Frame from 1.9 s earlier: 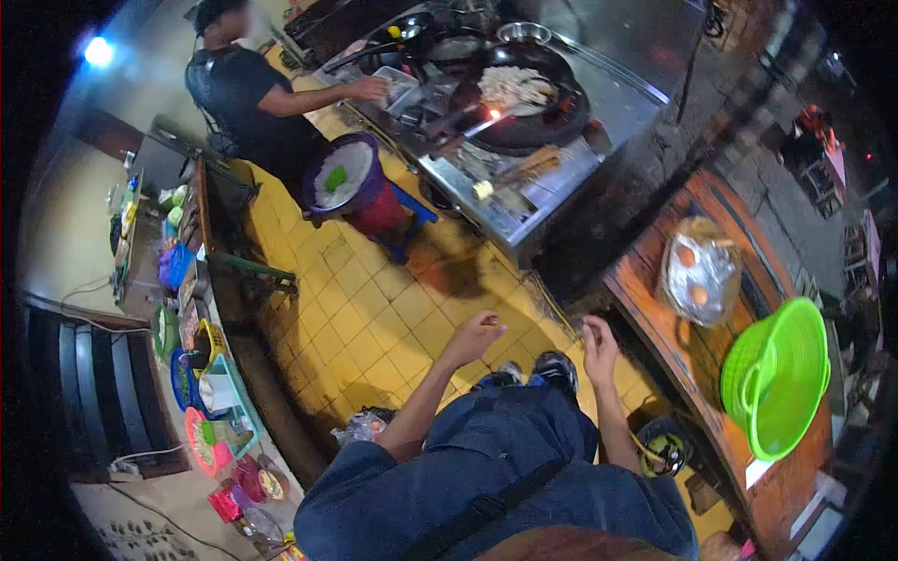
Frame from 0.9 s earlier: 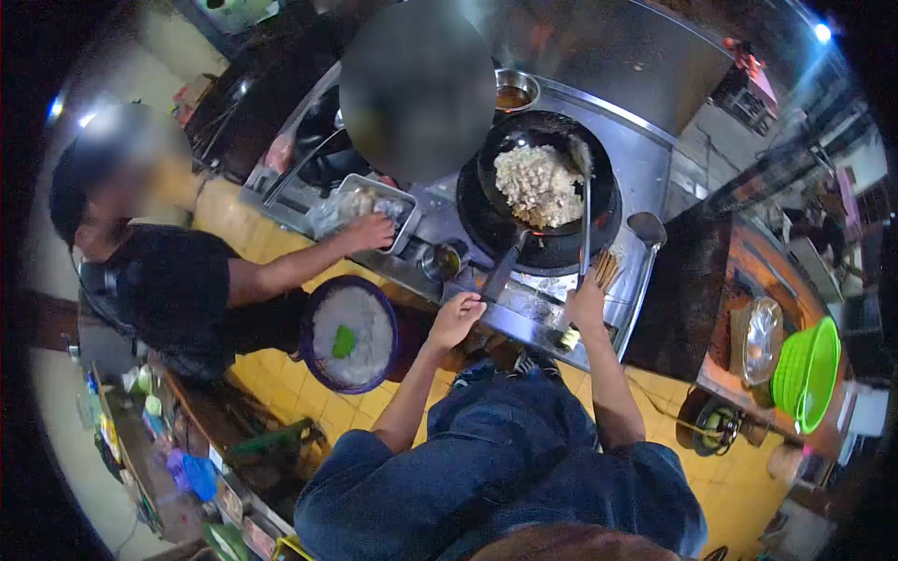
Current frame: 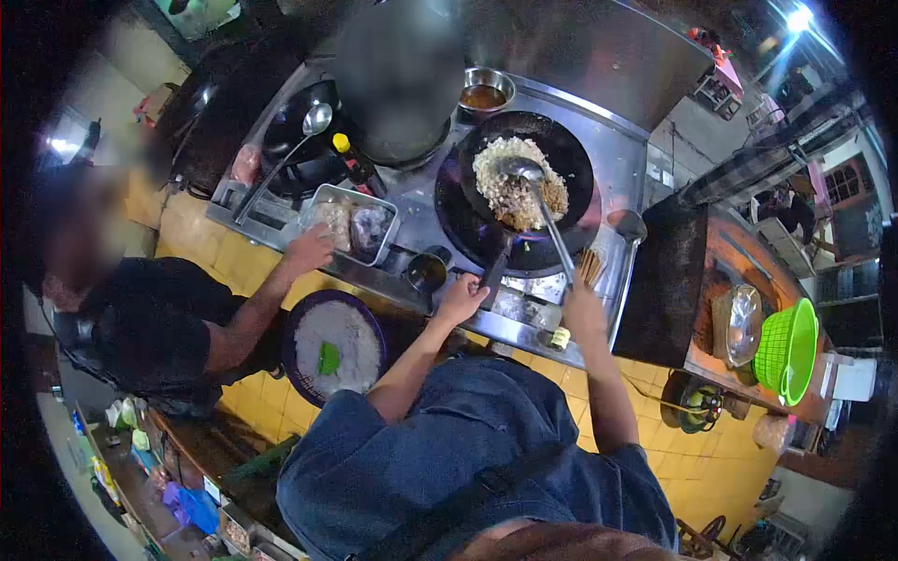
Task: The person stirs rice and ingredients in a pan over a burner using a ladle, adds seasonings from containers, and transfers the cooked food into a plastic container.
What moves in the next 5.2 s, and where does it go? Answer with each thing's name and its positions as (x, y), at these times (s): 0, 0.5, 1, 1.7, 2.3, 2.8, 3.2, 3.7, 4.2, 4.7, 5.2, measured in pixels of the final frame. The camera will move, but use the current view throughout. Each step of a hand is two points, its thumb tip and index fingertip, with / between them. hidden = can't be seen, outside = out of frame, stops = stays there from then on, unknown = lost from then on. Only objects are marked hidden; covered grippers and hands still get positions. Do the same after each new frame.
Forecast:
black wok with long handle: (521, 175) (521, 177) (523, 171) (523, 176) (518, 196) (511, 210) (511, 204) (523, 185) (520, 178) (514, 182) (511, 212)
long metal ladle with dark grip: (550, 224) (566, 223) (554, 235) (558, 226) (553, 266) (540, 280) (542, 285) (574, 241) (574, 232) (536, 245) (545, 272)
left hand: (487, 288)/(476, 279) (492, 286)/(480, 280) (505, 277)/(502, 282) (512, 278)/(510, 280) (541, 277)/(539, 285) (534, 320)/(533, 330) (523, 318)/(521, 326) (515, 290)/(513, 291) (516, 277)/(514, 279) (517, 276)/(514, 272) (535, 288)/(530, 295)
right hand: (572, 292)/(579, 273) (582, 299)/(591, 283) (578, 291)/(583, 282) (590, 290)/(596, 270) (596, 324)/(598, 298) (585, 350)/(590, 320) (581, 351)/(585, 320) (593, 326)/(605, 296) (564, 287)/(574, 275) (562, 306)/(569, 284) (599, 335)/(604, 309)

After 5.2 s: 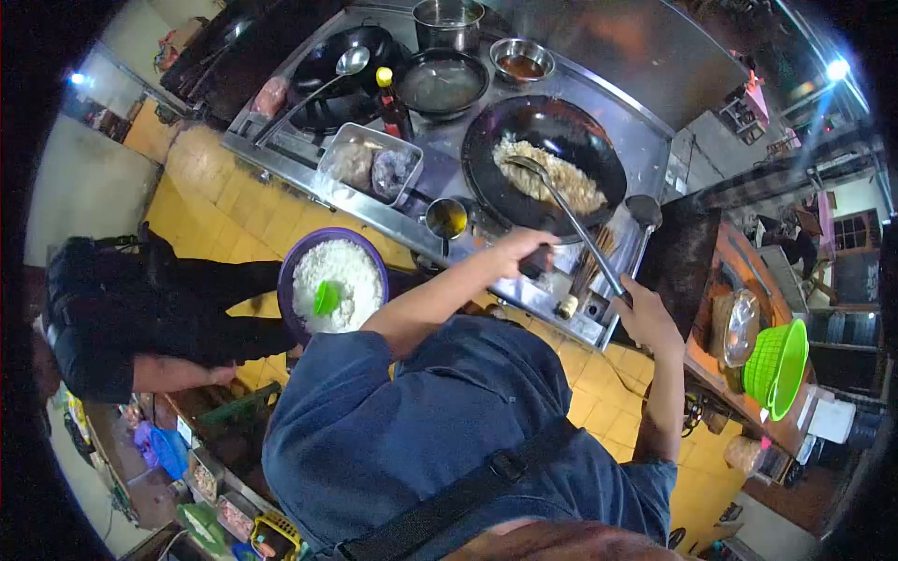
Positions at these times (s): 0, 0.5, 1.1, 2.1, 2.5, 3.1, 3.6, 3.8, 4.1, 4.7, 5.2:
black wok with long handle: (544, 168) (549, 165) (543, 162) (548, 143) stops
long metal ladle with dark grip: (575, 226) (582, 240) (612, 219) (587, 198) (584, 141) (557, 124) (577, 124) (593, 127) (594, 140) (586, 116) (574, 112)
left hand: (560, 242)/(555, 249) (545, 259)/(541, 267) (539, 263)/(535, 264) (516, 251)/(509, 249) (470, 259)/(466, 259) (438, 272)/(439, 273) (448, 260)/(448, 261) (452, 253)/(452, 255) (459, 255)/(459, 257) stops
right hand: (618, 297)/(624, 274) (599, 316)/(609, 293) (631, 302)/(642, 276) (596, 262)/(597, 260) (640, 130)/(630, 126) (632, 61)/(617, 78) (624, 82)/(611, 97) (640, 71)/(626, 89) (641, 84)/(629, 102) (650, 85)/(635, 95) (648, 68)/(633, 81)

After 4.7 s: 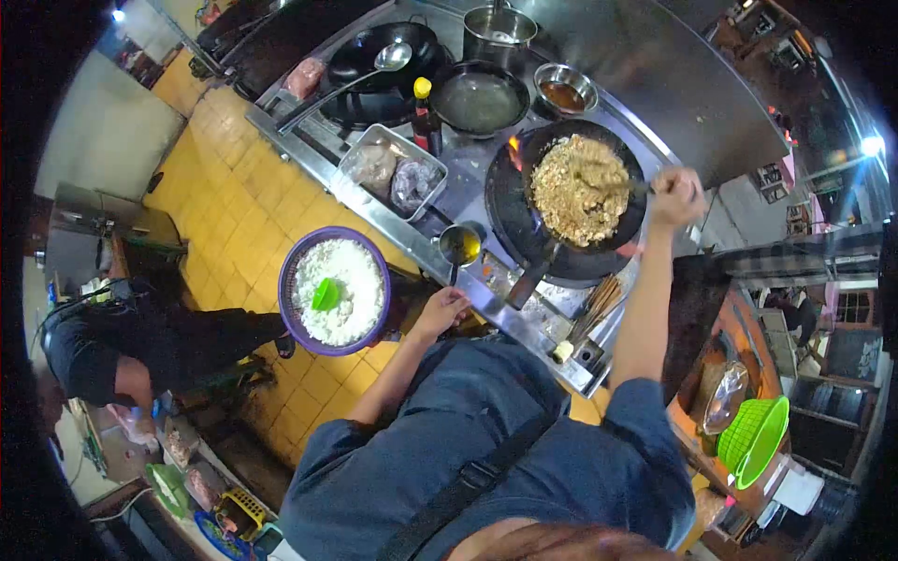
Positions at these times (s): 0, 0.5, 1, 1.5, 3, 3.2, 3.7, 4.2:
long metal ladle with dark grip: (626, 185) (614, 179) (623, 194) (625, 197) (591, 188) (600, 203) (595, 203) (606, 246)
left hand: (468, 293)/(469, 294) (470, 292)/(469, 292) (478, 290)/(478, 291) (479, 295)/(480, 295) (474, 300)/(473, 302) (476, 296)/(474, 299) (485, 302)/(483, 302) (498, 303)/(492, 301)
right hand: (698, 169)/(681, 174) (701, 149)/(683, 160) (681, 146)/(667, 160) (664, 147)/(652, 156) (665, 148)/(648, 161) (674, 158)/(653, 174) (642, 190)/(630, 188) (598, 310)/(604, 299)

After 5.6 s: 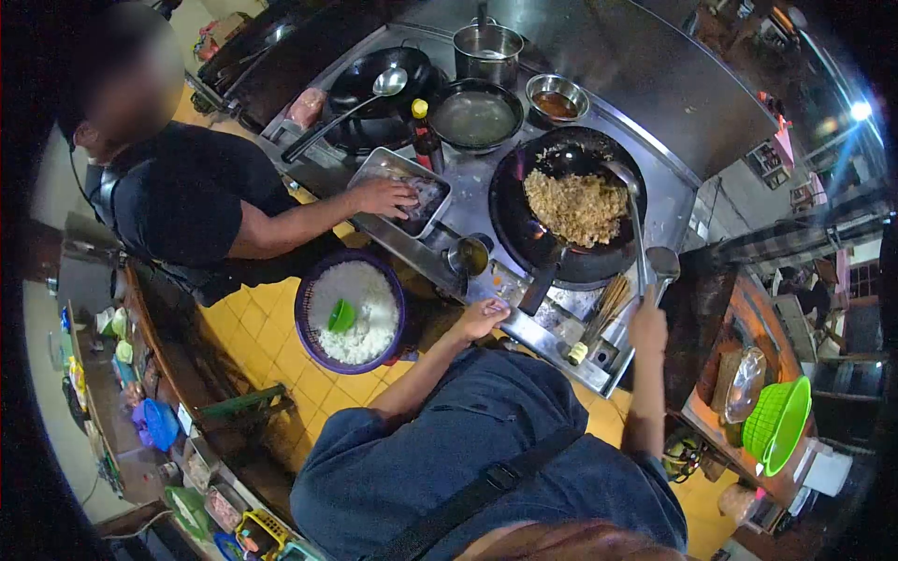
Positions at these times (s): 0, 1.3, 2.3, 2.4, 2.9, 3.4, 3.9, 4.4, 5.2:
black wok with long handle: (581, 192) (581, 192) (581, 192) (581, 192) (581, 192) (577, 196) (566, 211) (569, 213) (582, 192)
long metal ladle with dark grip: (638, 238) (613, 246) (607, 247) (587, 245) (608, 242) (592, 253) (595, 273) (595, 278) (610, 239)
left hand: (510, 309)/(506, 307) (498, 316)/(494, 315) (513, 317)/(507, 315) (515, 319)/(510, 318) (521, 319)/(515, 318) (566, 281)/(565, 293) (570, 316)/(566, 322) (570, 328)/(563, 334) (554, 286)/(551, 278)
right hand: (634, 303)/(649, 282) (657, 319)/(657, 289) (620, 315)/(626, 301) (603, 311)/(610, 299) (613, 294)/(625, 280) (606, 317)/(614, 302) (619, 352)/(626, 330) (613, 357)/(623, 328) (614, 305)/(627, 285)

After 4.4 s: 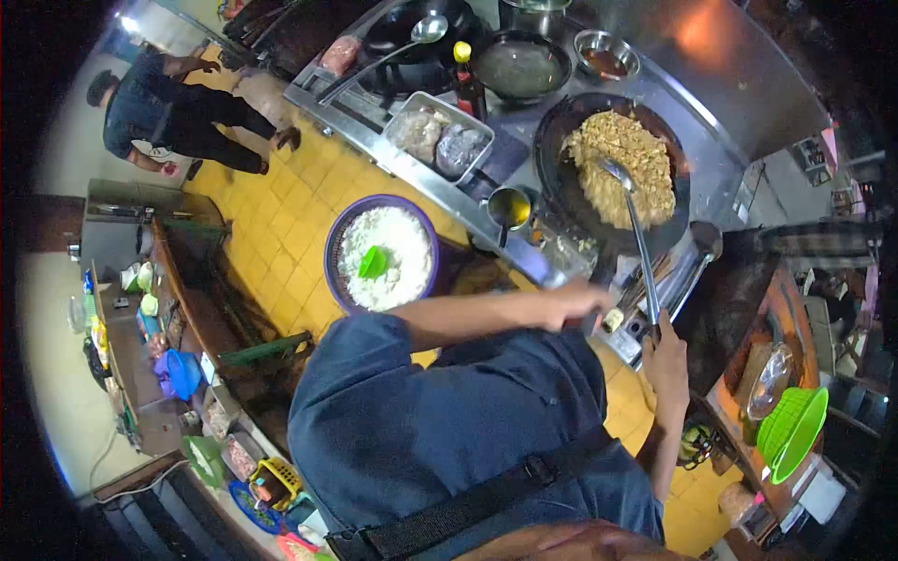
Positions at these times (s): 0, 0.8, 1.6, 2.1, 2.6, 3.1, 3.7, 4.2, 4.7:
black wok with long handle: (617, 171) (630, 153) (626, 151) (621, 170) (623, 175) (627, 150) stops
long metal ladle with dark grip: (641, 243) (658, 205) (631, 212) (645, 242) (674, 247) (665, 208) (651, 137) (661, 174) (685, 178)
left hand: (611, 293)/(604, 298) (596, 247)/(593, 238) (602, 245)/(599, 249) (614, 278)/(607, 287) (602, 295)/(597, 299) (585, 250)/(574, 238) (518, 268)/(513, 264) (524, 262)/(522, 260) (520, 265)/(515, 262)
right hand: (651, 330)/(664, 300) (656, 274)/(671, 255) (641, 291)/(651, 276) (664, 325)/(675, 306) (682, 338)/(697, 319) (698, 249)/(690, 243) (723, 90)/(712, 102) (721, 120)/(712, 122) (726, 124)/(731, 119)

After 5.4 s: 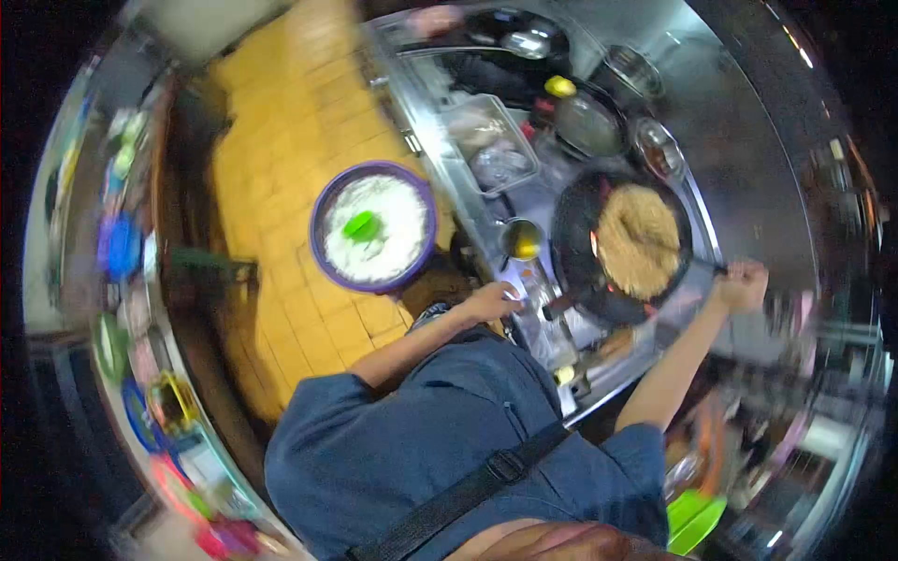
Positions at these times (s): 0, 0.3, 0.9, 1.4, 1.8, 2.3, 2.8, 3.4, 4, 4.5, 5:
black wok with long handle: (640, 238) (640, 238) (640, 238) (640, 238) (640, 238) (640, 238) (640, 238) (640, 238) (642, 239) (628, 253) (632, 259)
long metal ladle with dark grip: (676, 252) (700, 265) (699, 281) (713, 265) (711, 249) (711, 239) (712, 228) (686, 258) (635, 292) (637, 331) (632, 334)
left hand: (521, 305)/(515, 298) (535, 303)/(531, 299) (531, 304)/(528, 298) (522, 299)/(519, 300) (514, 295)/(513, 293) (517, 291)/(514, 290) (522, 287)/(517, 283) (537, 297)/(531, 297) (587, 313)/(580, 310) (602, 329)/(595, 335) (588, 358)/(580, 363)
right hand: (755, 270)/(742, 270) (752, 283)/(736, 286) (737, 276)/(723, 278) (771, 261)/(760, 268) (768, 255)/(758, 258) (768, 244)/(759, 249) (775, 247)/(763, 252) (738, 249)/(728, 250) (620, 319)/(616, 312) (622, 418)/(638, 390) (609, 411)/(628, 388)

